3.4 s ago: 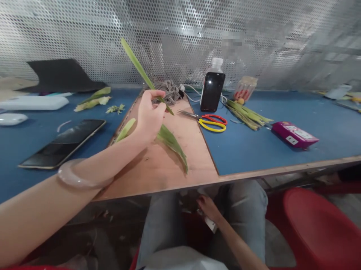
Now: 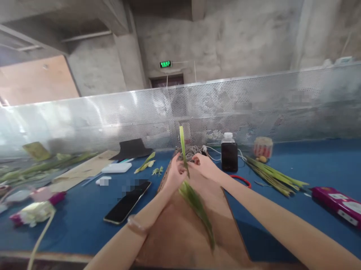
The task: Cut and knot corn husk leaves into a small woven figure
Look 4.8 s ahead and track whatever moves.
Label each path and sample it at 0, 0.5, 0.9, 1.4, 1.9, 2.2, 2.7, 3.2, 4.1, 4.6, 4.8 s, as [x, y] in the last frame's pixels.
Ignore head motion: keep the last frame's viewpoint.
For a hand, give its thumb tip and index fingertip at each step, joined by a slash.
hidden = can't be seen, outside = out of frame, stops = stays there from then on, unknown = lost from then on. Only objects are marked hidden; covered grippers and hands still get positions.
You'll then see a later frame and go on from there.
long pale green corn husk leaf: [184, 152] [190, 155] [191, 170] [195, 174] [192, 191] [192, 187] [196, 183] [201, 188] [196, 187] [196, 189] [199, 185]
left hand: [187, 170]/[180, 154] [193, 172]/[193, 164] [193, 165]/[192, 165] [192, 167]/[189, 165] [200, 182]/[200, 180] [198, 187]/[202, 186] [201, 188]/[205, 183] [201, 175]/[205, 182] [203, 179]/[198, 176] [201, 181]/[201, 177] [199, 182]/[199, 180]
right hand: [189, 162]/[190, 162] [194, 166]/[195, 169] [202, 183]/[205, 187] [204, 178]/[207, 183] [208, 168]/[202, 174] [211, 163]/[205, 164] [217, 166]/[211, 166] [210, 168]/[208, 169] [208, 175]/[205, 173] [210, 173]/[205, 173] [212, 172]/[207, 170]

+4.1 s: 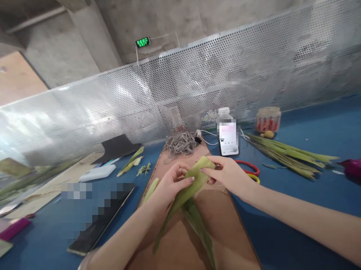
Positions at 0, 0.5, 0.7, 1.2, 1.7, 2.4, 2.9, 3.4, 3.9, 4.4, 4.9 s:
long pale green corn husk leaf: [187, 191] [188, 191] [193, 184] [192, 187] [194, 175] [196, 173] [196, 170] [195, 171] [194, 172] [193, 174] [192, 178]
left hand: [196, 178]/[190, 173] [194, 180]/[194, 173] [191, 181]/[192, 176] [190, 185]/[189, 180] [187, 182]/[187, 177] [187, 188]/[184, 182] [185, 186]/[181, 183] [190, 187]/[188, 184] [190, 184]/[188, 180] [192, 183]/[189, 181] [191, 179]/[192, 179]
right hand: [203, 170]/[198, 166] [206, 167]/[199, 167] [209, 164]/[202, 162] [206, 162]/[201, 165] [213, 154]/[207, 155] [214, 153]/[207, 153] [210, 164]/[202, 146] [208, 166]/[203, 145] [208, 166]/[202, 147] [204, 173]/[200, 151] [203, 169]/[202, 169]

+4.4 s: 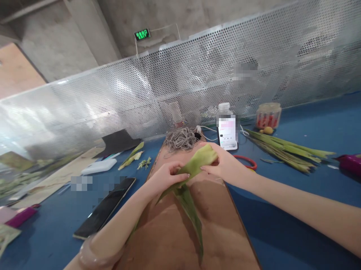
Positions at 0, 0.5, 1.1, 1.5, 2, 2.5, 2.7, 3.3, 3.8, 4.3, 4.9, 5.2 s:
long pale green corn husk leaf: [192, 167] [191, 171] [192, 181] [193, 178] [192, 173] [199, 170] [200, 167] [199, 163] [206, 181] [199, 182] [196, 183] [196, 183]
left hand: [190, 175]/[188, 174] [190, 172]/[191, 172] [192, 176]/[193, 178] [189, 177]/[189, 178] [185, 174]/[185, 175] [181, 182]/[181, 180] [183, 178]/[181, 177] [183, 176]/[180, 174] [180, 190]/[180, 185] [181, 190]/[182, 186] [181, 185]/[181, 184] [179, 184]/[180, 184]
right hand: [203, 166]/[199, 145] [201, 162]/[201, 162] [202, 167]/[203, 168] [205, 163]/[205, 165] [207, 166]/[203, 161] [219, 155]/[216, 158] [219, 154]/[216, 155] [220, 148]/[214, 149] [231, 171]/[230, 172] [198, 184]/[202, 183] [201, 181]/[202, 180] [202, 179]/[202, 181]

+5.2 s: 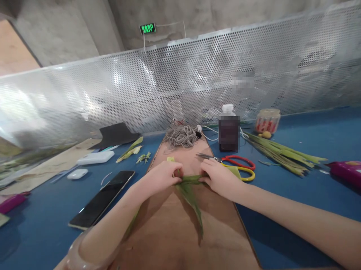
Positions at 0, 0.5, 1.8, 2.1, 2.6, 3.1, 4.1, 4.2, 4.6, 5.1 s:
darker green tapered corn husk leaf: [190, 197] [182, 196] [180, 197] stops
left hand: [180, 179]/[181, 180] [179, 177]/[178, 178] [171, 178]/[170, 178] [171, 178]/[170, 179] [171, 178]/[170, 179] [171, 179]/[171, 179] [182, 179]/[183, 177] [180, 179]/[185, 176] [177, 180]/[188, 174] [180, 179]/[181, 177]
right hand: [202, 177]/[203, 178] [208, 171]/[203, 175] [209, 173]/[199, 175] [208, 171]/[201, 173] [219, 167]/[214, 171] [222, 168]/[219, 172] [220, 170]/[218, 175] stops

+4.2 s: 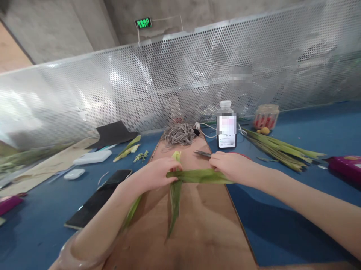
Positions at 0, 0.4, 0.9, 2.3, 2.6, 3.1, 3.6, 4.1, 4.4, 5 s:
long pale green corn husk leaf: [199, 176] [199, 176] [200, 177] [200, 176] [201, 177] [199, 175] [199, 175] [196, 171] [195, 168] [194, 172]
darker green tapered corn husk leaf: [175, 195] [175, 195] [175, 195] [174, 195] [182, 196] [185, 194] stops
left hand: [177, 177]/[182, 174] [174, 178]/[185, 172] [177, 177]/[178, 175] [172, 177]/[179, 180] [181, 177]/[183, 178] [181, 172]/[181, 174] [180, 171]/[180, 173] [178, 170]/[178, 173] [178, 171]/[180, 169] [188, 173]/[186, 171]
right hand: [218, 167]/[216, 172] [218, 167]/[217, 172] [218, 168]/[217, 172] [219, 168]/[217, 172] [217, 168]/[217, 172] [207, 183]/[212, 172] [208, 183]/[210, 170] [207, 175]/[212, 173] [206, 171]/[210, 172] [205, 178]/[202, 173]

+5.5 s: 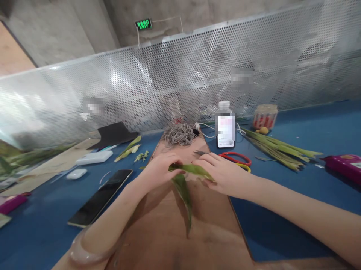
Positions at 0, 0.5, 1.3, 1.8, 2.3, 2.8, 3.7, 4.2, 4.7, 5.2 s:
long pale green corn husk leaf: [192, 170] [191, 169] [189, 168] [189, 170] [187, 167] [186, 166] [177, 151] [179, 152] [177, 147] [176, 147]
left hand: [184, 170]/[182, 169] [183, 169]/[181, 169] [183, 172]/[183, 169] [186, 173]/[188, 169] [185, 171]/[189, 165] [183, 169]/[187, 165] [190, 160]/[191, 162] [193, 164]/[191, 161] [194, 166]/[190, 161] [191, 169]/[191, 163]
right hand: [206, 177]/[194, 166] [207, 175]/[192, 162] [210, 167]/[196, 160] [206, 174]/[194, 162] [207, 173]/[194, 157] [205, 171]/[204, 171] [205, 166]/[204, 171] [204, 172]/[201, 176] [204, 173]/[201, 177] [201, 174]/[199, 176]

